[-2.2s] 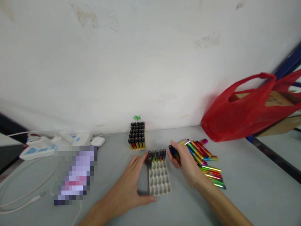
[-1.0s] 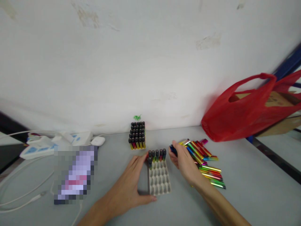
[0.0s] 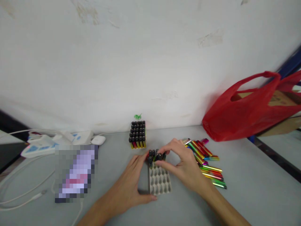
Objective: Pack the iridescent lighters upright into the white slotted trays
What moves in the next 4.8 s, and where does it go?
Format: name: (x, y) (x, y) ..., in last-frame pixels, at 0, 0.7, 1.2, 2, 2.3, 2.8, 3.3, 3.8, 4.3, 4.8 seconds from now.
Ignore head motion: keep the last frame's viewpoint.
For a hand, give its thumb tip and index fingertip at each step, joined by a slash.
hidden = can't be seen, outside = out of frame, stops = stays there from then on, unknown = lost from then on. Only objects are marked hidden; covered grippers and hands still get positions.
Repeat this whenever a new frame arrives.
gold iridescent lighter: (186, 142) (186, 142) (186, 142) (180, 144) (179, 140) (175, 136) (173, 136) (178, 141) (180, 142) (178, 147)
right hand: (155, 160)/(159, 157) (154, 165)/(156, 158) (153, 164)/(155, 156) (184, 146)/(182, 144) (180, 142)/(181, 141) (177, 134)/(179, 138) (172, 137)/(171, 136) (177, 132)/(171, 142) (180, 131)/(178, 149) (175, 136)/(177, 155)

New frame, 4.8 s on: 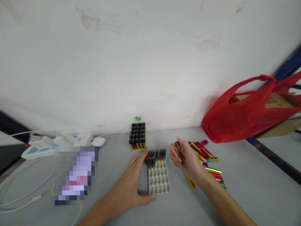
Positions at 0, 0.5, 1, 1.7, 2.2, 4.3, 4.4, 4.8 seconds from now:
gold iridescent lighter: (178, 148) (175, 151) (174, 154) (173, 155) (173, 154) hidden (172, 154) (176, 145)
right hand: (175, 137)/(177, 157) (170, 143)/(178, 160) (169, 143)/(171, 162) (169, 143)/(171, 164) (168, 144)/(176, 163) unknown

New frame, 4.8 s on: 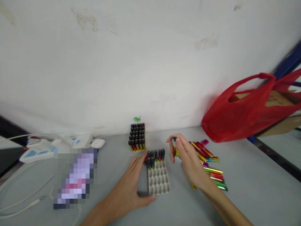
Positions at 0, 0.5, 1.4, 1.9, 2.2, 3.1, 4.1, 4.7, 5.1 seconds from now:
gold iridescent lighter: (176, 146) (158, 161) stops
gold iridescent lighter: hidden hidden hidden (190, 178) (187, 175) (180, 140) (167, 160) stops
right hand: (177, 139)/(167, 143) (156, 169)/(156, 161) (167, 149)/(165, 153) (185, 163)/(190, 167) (184, 170)/(186, 172) (173, 140)/(176, 144) (165, 151)/(171, 170) stops

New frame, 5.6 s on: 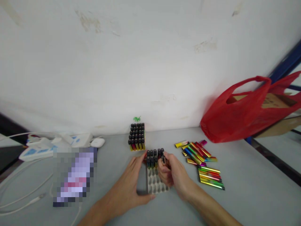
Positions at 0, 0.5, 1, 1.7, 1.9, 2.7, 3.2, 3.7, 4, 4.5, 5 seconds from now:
gold iridescent lighter: (164, 161) (166, 159) (168, 147) (160, 161) stops
gold iridescent lighter: (181, 144) (181, 144) (181, 144) (181, 144) (181, 144) (175, 145) (172, 145) (168, 145) (167, 147) (171, 145) (177, 146)
right hand: (161, 153)/(167, 170) (164, 149)/(169, 171) (168, 144)/(162, 148) (157, 166)/(157, 161) (157, 164)/(156, 158) (180, 147)/(173, 147) (179, 146)/(174, 143) (172, 146)/(171, 146) (169, 143)/(170, 139) (172, 137)/(171, 134) (175, 134)/(168, 139)

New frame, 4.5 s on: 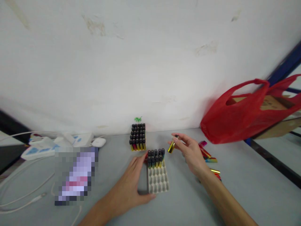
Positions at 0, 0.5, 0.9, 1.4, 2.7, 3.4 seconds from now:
gold iridescent lighter: (173, 145) (178, 146) (179, 146) (177, 148) (175, 149) (171, 154)
right hand: (173, 138)/(172, 135) (176, 135)/(169, 140) (177, 135)/(178, 153) (174, 136)/(174, 153) (171, 141)/(177, 157) (166, 149)/(173, 161)

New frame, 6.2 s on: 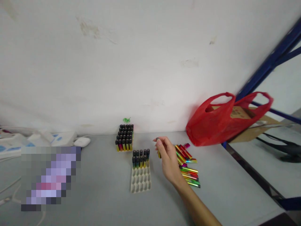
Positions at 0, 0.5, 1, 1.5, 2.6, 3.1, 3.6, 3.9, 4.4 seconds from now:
gold iridescent lighter: (159, 151) (152, 154) (149, 160) (149, 161) hidden (148, 161) stops
right hand: (158, 140)/(154, 142) (149, 147)/(149, 148) (147, 164)/(147, 159) (148, 163)/(148, 158) (107, 177)/(97, 163) unknown

